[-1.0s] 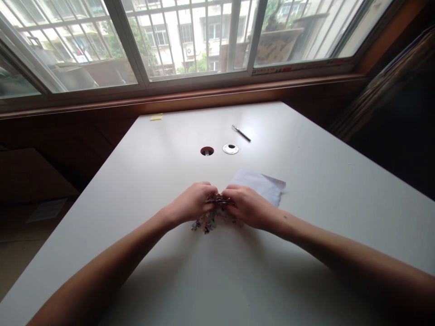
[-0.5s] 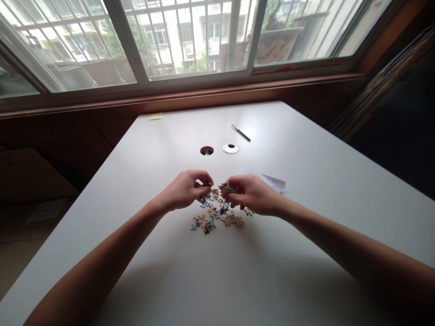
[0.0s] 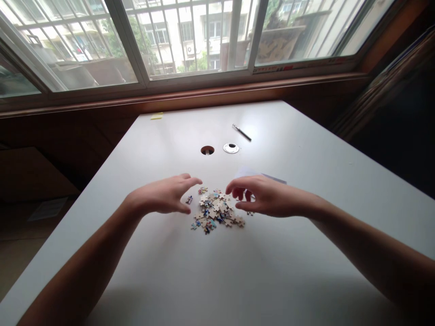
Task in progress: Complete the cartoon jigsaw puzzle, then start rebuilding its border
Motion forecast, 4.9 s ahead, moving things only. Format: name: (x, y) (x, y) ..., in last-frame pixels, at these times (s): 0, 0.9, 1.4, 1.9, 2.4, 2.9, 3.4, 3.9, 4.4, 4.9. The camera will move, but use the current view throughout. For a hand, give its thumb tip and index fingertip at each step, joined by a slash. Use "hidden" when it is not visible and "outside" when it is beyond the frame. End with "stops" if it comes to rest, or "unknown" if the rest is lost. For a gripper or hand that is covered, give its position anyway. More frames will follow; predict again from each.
pile of jigsaw pieces: (215, 210) (217, 215) (220, 207) (222, 213) (197, 197) (174, 208) (159, 198) (156, 211) (156, 218) (137, 206)
cartoon reference picture card: (262, 178) (262, 178) (257, 192) (258, 191) (254, 182) (258, 182) (269, 196) (163, 168) (156, 179) (149, 175)
left hand: (192, 211)/(203, 187) (220, 204)/(224, 203) (247, 242)/(234, 192) (242, 220)/(241, 201) (208, 212)/(217, 204) (241, 239)/(243, 214) (173, 214)/(182, 196) (150, 177)/(159, 166) (160, 199)/(167, 182) (189, 209)/(185, 183)
right hand: (239, 206)/(230, 198) (229, 209)/(226, 203) (247, 178)/(243, 176) (242, 186)/(246, 182) (254, 193)/(254, 181) (263, 189)/(262, 175) (264, 182)/(269, 185) (216, 188)/(217, 200) (159, 222)/(164, 198) (201, 215)/(195, 197)

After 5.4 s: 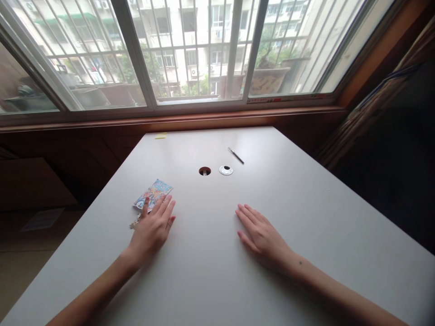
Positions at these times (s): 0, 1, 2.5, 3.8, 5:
pile of jigsaw pieces: (138, 222) (150, 225) (150, 225) (151, 223) (164, 216)
cartoon reference picture card: (152, 195) (152, 195) (162, 184) (235, 189) (239, 191)
left hand: (174, 217)/(178, 202) (213, 262)/(212, 225) (160, 187)/(160, 189) (162, 219)/(165, 200) (170, 228)/(172, 202)
right hand: (241, 232)/(235, 212) (233, 259)/(229, 224) (244, 238)/(239, 238) (236, 194)/(234, 191) (223, 210)/(219, 207)

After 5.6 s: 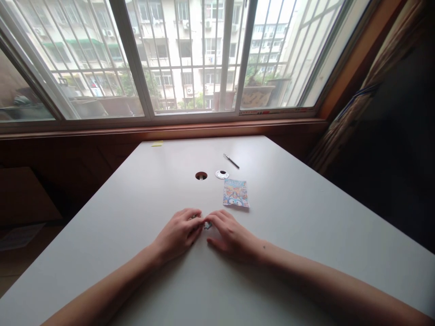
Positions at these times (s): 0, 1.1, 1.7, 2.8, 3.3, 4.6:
pile of jigsaw pieces: (197, 222) (180, 216) stops
blue patterned jigsaw piece: hidden (209, 239) hidden (231, 238) stops
teal jigsaw piece: (207, 225) (224, 221) hidden hidden hidden hidden
left hand: (200, 226)/(207, 223) (210, 237)/(214, 242) (222, 260)/(230, 265) (182, 208)/(189, 208) (184, 202)/(183, 202) (213, 228)/(214, 232)
right hand: (211, 239)/(204, 225) (226, 220)/(222, 224) (232, 227)/(229, 230) (234, 224)/(227, 228) (230, 220)/(224, 222) (215, 227)/(217, 232)

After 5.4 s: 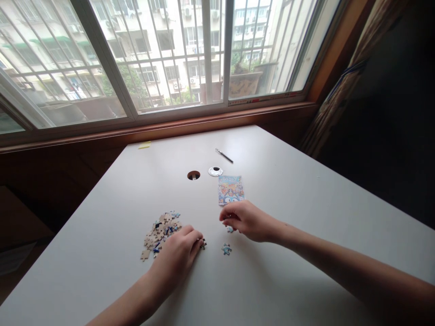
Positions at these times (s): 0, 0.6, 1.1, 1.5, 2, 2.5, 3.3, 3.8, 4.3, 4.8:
purple and red jigsaw piece: hidden hidden hidden hidden hidden hidden hidden (168, 209) (203, 239) (211, 240)
left hand: (199, 241)/(203, 248) (194, 259)/(206, 260) (209, 261)/(216, 274) (215, 272)/(225, 287) (217, 273)/(227, 285) (189, 232)/(200, 232) (172, 215)/(175, 215) (170, 209)/(171, 207) (201, 235)/(202, 232) (209, 245)/(211, 241)
right hand: (227, 222)/(223, 225) (231, 222)/(225, 226) (234, 219)/(228, 221) (227, 212)/(223, 218) (225, 218)/(225, 222) (229, 217)/(232, 221) (224, 219)/(226, 223) (222, 221)/(223, 224) (214, 246)/(219, 230) (215, 240)/(213, 239)

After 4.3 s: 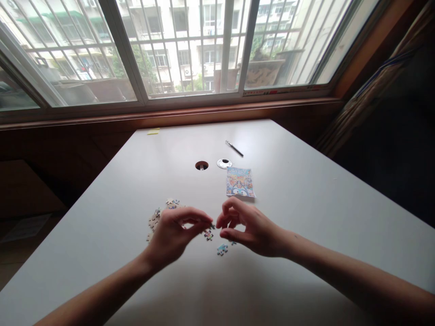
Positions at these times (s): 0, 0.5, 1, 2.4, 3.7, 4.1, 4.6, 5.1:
dark multicolored jigsaw piece: (208, 235) (208, 235) (208, 235) (208, 235) (208, 235) (209, 235) (223, 240) (223, 240)
purple and red jigsaw piece: (212, 226) (219, 229) (227, 220) (237, 207) stops
left hand: (210, 223)/(210, 221) (216, 233)/(218, 230) (211, 228)/(208, 230) (214, 239)/(227, 233) (201, 220)/(204, 224) (208, 234)/(210, 237) (184, 211)/(189, 205) (175, 213)/(181, 206)
right hand: (222, 235)/(228, 221) (222, 229)/(220, 229) (228, 217)/(225, 218) (216, 238)/(216, 230) (233, 208)/(227, 212) (239, 206)/(233, 208) (230, 232)/(227, 236) (227, 229)/(225, 230)

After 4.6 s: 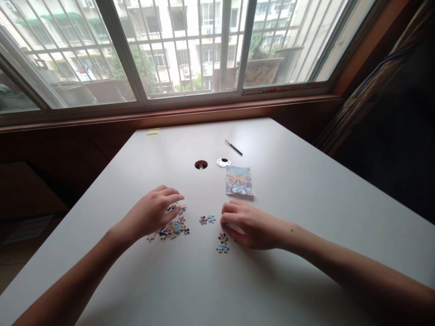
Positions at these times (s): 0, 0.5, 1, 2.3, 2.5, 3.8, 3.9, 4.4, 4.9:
dark blue jigsaw piece: hidden hidden (166, 202) (209, 244) stops
left hand: (183, 210)/(189, 204) (174, 212)/(181, 205) (168, 206)/(169, 206) (216, 234)/(217, 236) (218, 234)/(217, 224) (207, 234)/(210, 245) (205, 234)/(210, 245) (199, 237)/(213, 232) (201, 235)/(195, 230)
right hand: (230, 230)/(227, 234) (227, 227)/(225, 228) (227, 228)/(225, 228) (218, 240)/(220, 233) (220, 230)/(222, 230) (228, 218)/(223, 224) (229, 218)/(224, 224) (229, 218)/(222, 222) (224, 232)/(216, 231)

